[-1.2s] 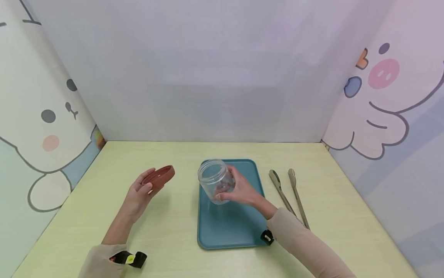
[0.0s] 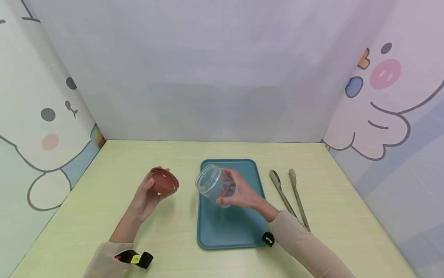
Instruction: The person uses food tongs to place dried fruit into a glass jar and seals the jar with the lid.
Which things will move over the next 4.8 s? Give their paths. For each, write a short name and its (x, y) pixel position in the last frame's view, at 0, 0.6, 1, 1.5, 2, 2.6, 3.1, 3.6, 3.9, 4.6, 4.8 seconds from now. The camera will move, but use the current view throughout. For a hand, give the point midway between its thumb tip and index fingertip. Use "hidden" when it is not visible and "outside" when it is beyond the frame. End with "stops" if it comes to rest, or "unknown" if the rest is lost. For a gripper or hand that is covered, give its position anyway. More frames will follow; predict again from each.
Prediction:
clear glass jar: (216, 185) (216, 186) (218, 188) (217, 191) (220, 192) stops
reddish-brown jar lid: (164, 181) (174, 183) (184, 188) (194, 190) (199, 191) (203, 191) stops
left hand: (156, 174) (171, 176) (185, 181) (194, 184) (200, 186) (203, 187) (204, 191) (203, 194) (202, 188) (204, 192) (204, 195)
right hand: (219, 186) (221, 188) (221, 190) (220, 194) stops

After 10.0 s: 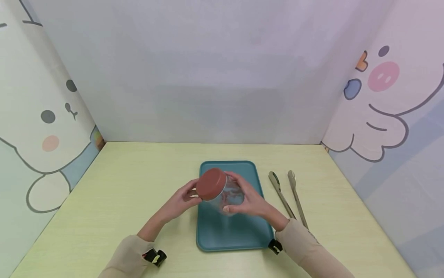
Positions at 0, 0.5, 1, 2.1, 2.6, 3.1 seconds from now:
clear glass jar: (224, 195) (220, 198) (212, 204) (181, 201) (177, 199) (178, 199)
reddish-brown jar lid: (211, 184) (212, 184) (211, 189) (179, 186) (174, 185) (175, 184)
left hand: (203, 192) (202, 190) (199, 191) (166, 190) (161, 188) (162, 188)
right hand: (224, 192) (224, 189) (220, 191) (186, 189) (180, 187) (182, 186)

